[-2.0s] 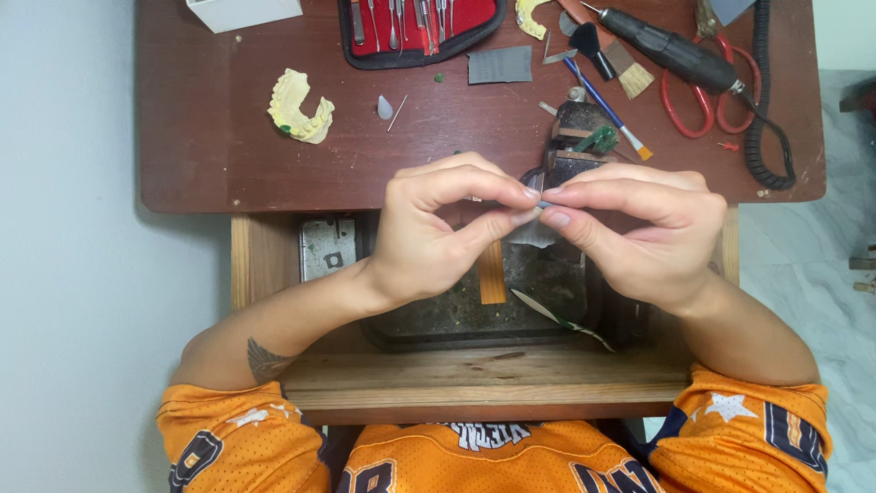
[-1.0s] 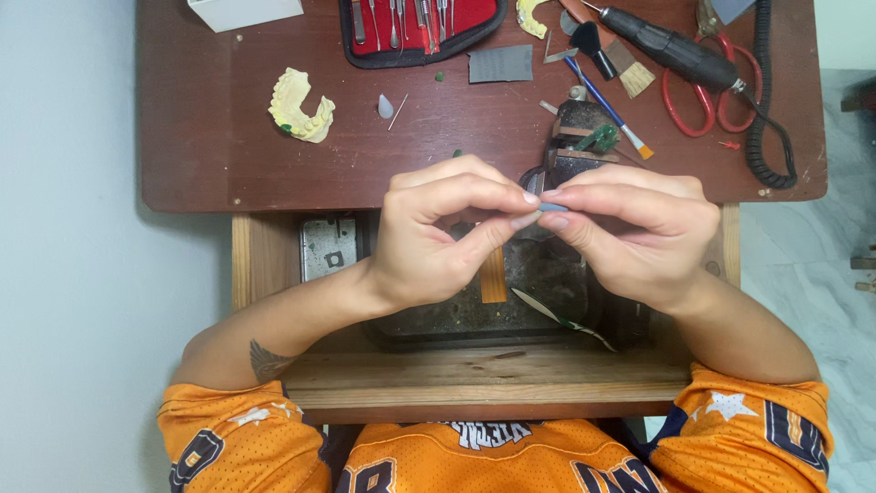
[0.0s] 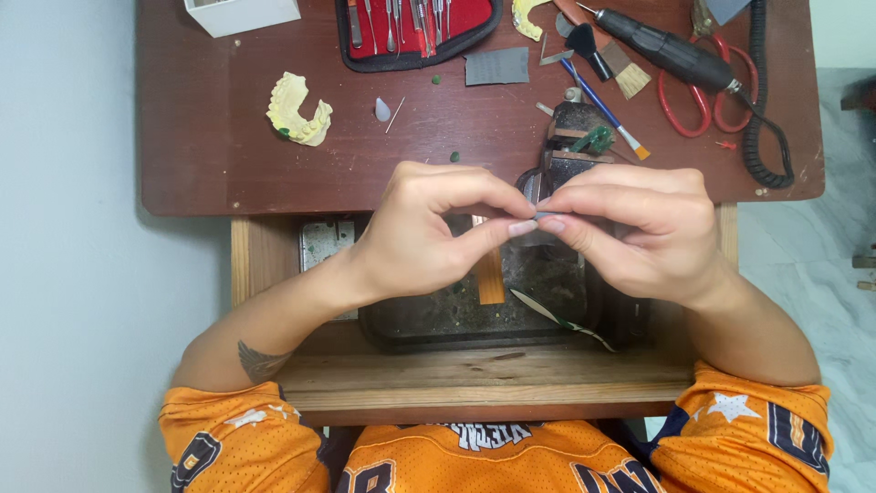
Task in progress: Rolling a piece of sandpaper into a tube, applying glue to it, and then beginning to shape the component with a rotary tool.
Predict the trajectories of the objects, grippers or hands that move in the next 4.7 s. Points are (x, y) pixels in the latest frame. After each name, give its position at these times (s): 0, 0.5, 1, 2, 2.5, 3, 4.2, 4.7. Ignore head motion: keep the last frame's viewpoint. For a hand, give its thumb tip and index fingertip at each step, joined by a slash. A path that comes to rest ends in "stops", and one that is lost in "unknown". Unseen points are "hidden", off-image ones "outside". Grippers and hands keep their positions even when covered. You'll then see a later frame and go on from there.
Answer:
grey sandpaper roll: (541, 216) (544, 225) (540, 225) (552, 230) (553, 233) (551, 239) (537, 247) (547, 243)
left hand: (530, 220)/(531, 217) (512, 225)/(531, 225) (508, 223)/(531, 236) (538, 256)/(553, 235) (523, 220)/(547, 183) (536, 237)/(530, 225) (543, 267)/(514, 244) (527, 238)/(537, 230)
right hand: (544, 219)/(547, 210) (533, 231)/(553, 219) (537, 229)/(547, 220) (555, 251)/(557, 233) (570, 246)/(575, 228) (557, 248)/(558, 236) (547, 257)/(550, 245) (559, 248)/(564, 237)

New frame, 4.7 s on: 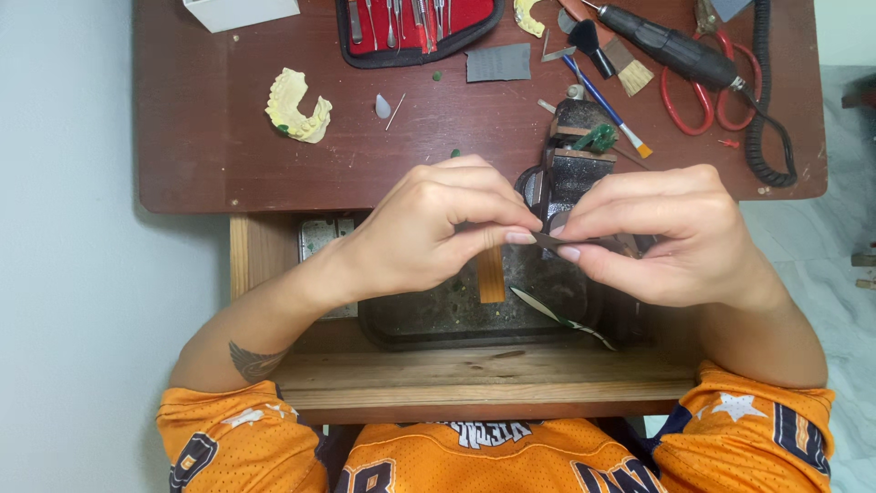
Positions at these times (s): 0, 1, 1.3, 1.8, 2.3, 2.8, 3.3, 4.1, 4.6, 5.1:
grey sandpaper roll: (547, 242) (539, 246) (540, 258) (516, 244) (530, 211) (540, 208) (529, 208) (537, 214) stops
left hand: (528, 238)/(537, 230) (539, 255)/(513, 236) (536, 272)/(498, 245) (544, 267)/(498, 242) (539, 226)/(540, 206) (531, 216)/(531, 201) (533, 222)/(544, 189) (527, 216)/(536, 203) stops
right hand: (560, 248)/(565, 236) (545, 255)/(547, 243) (540, 275)/(534, 243) (523, 248)/(523, 245) (555, 211)/(561, 202) (551, 204)/(553, 196) (559, 202)/(566, 200) (546, 212)/(555, 204) stops

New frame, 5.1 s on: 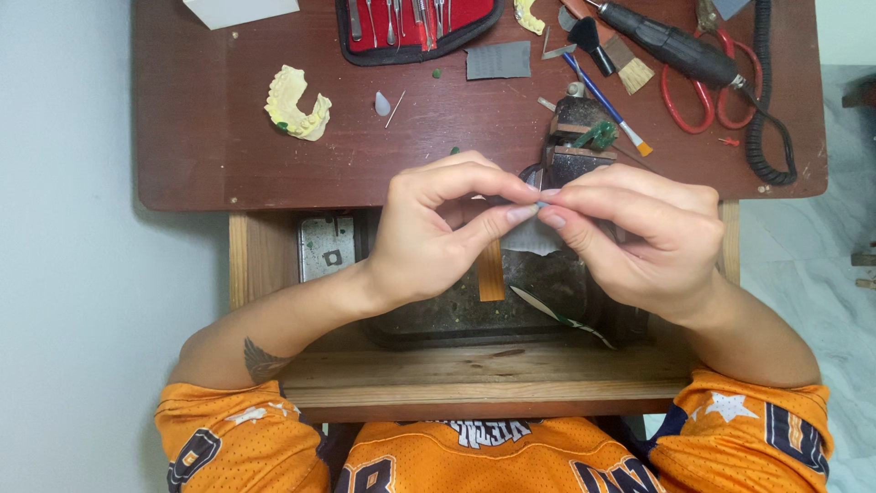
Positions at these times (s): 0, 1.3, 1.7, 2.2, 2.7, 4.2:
grey sandpaper roll: (539, 207) (542, 211) (548, 215) (546, 222) (526, 228) (533, 221)
left hand: (529, 210)/(532, 197) (536, 218)/(536, 202) (532, 221)/(530, 211) (533, 230)/(531, 222) (530, 238)/(514, 201) (516, 222)/(520, 230)
right hand: (547, 210)/(552, 201) (548, 221)/(558, 204) (544, 226)/(553, 204) (550, 228)/(560, 215) (546, 232)/(557, 220) (531, 229)/(534, 217)

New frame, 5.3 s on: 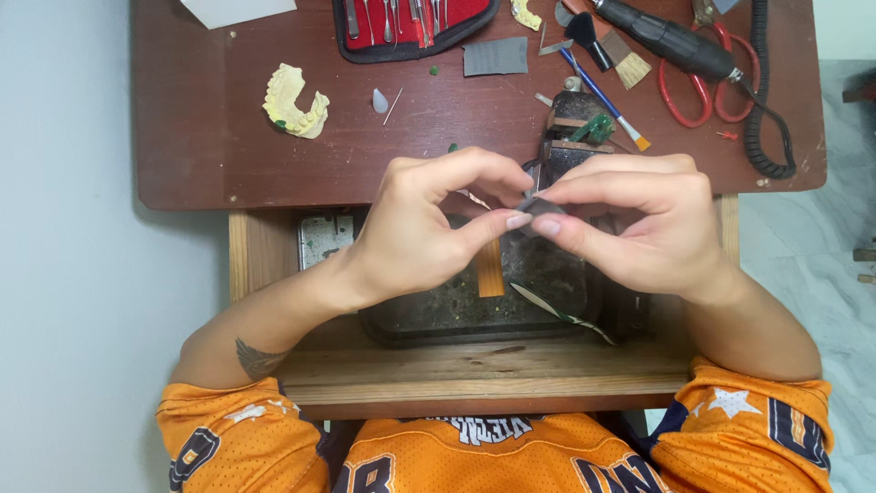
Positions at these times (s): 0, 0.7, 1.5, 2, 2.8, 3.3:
grey sandpaper roll: (539, 207) (527, 194) (534, 207) (531, 207) (503, 244) (451, 183)
left hand: (522, 214)/(528, 187) (526, 200)/(528, 190) (528, 212)/(524, 209) (519, 210)/(523, 208) (489, 230)/(497, 234) (458, 187)/(430, 124)
right hand: (538, 221)/(540, 200) (545, 200)/(540, 195) (543, 206)/(541, 205) (540, 196)/(539, 204) (569, 131)/(568, 141) outside/(647, 24)

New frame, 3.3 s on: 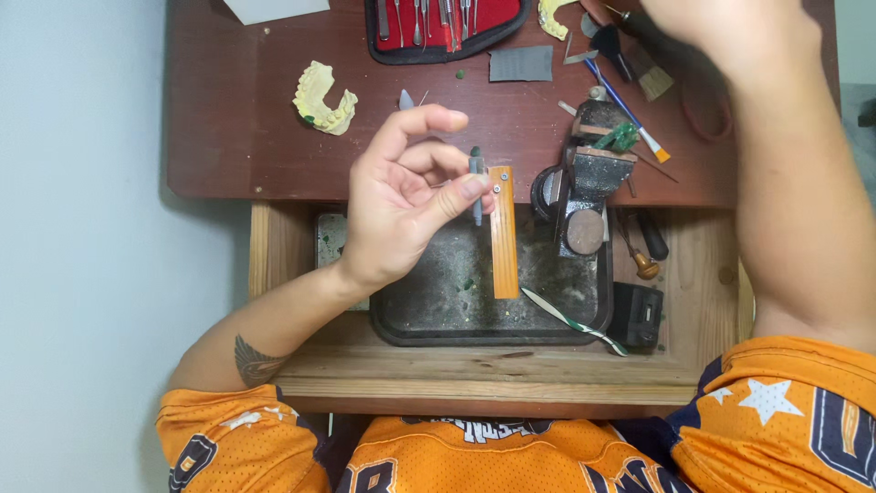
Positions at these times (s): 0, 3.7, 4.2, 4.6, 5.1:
grey sandpaper roll: (476, 185) (405, 118) (514, 140) (526, 159) (525, 179)
white glue bottle with long nozzle: hidden hidden (599, 162) (649, 192) (651, 252)
left hand: (483, 189)/(459, 126) (408, 134)/(345, 124) (513, 154)/(448, 138) (519, 169)/(463, 152) (513, 186)/(472, 156)

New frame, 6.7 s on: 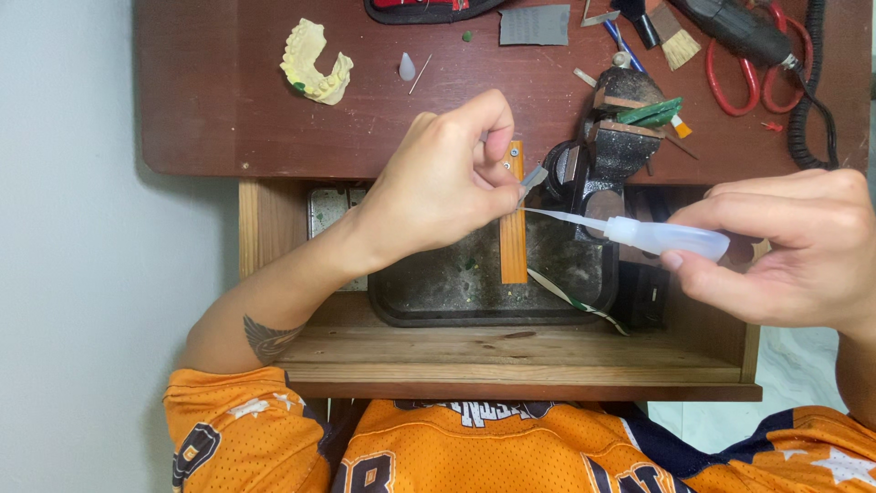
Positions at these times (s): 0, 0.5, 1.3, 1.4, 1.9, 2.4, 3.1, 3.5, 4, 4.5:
white glue bottle with long nozzle: (664, 238) (670, 242) (667, 243) (666, 242) (674, 237) (694, 222) (707, 221) (687, 234) (681, 239) (668, 243)
right hand: (662, 240)/(676, 236) (668, 242)/(681, 238) (664, 246)/(677, 238) (665, 246)/(678, 238) (670, 238)/(683, 230) (691, 226)/(702, 218) (705, 227)/(709, 219) (685, 239)/(695, 228) (676, 244)/(689, 233) (664, 245)/(679, 236)

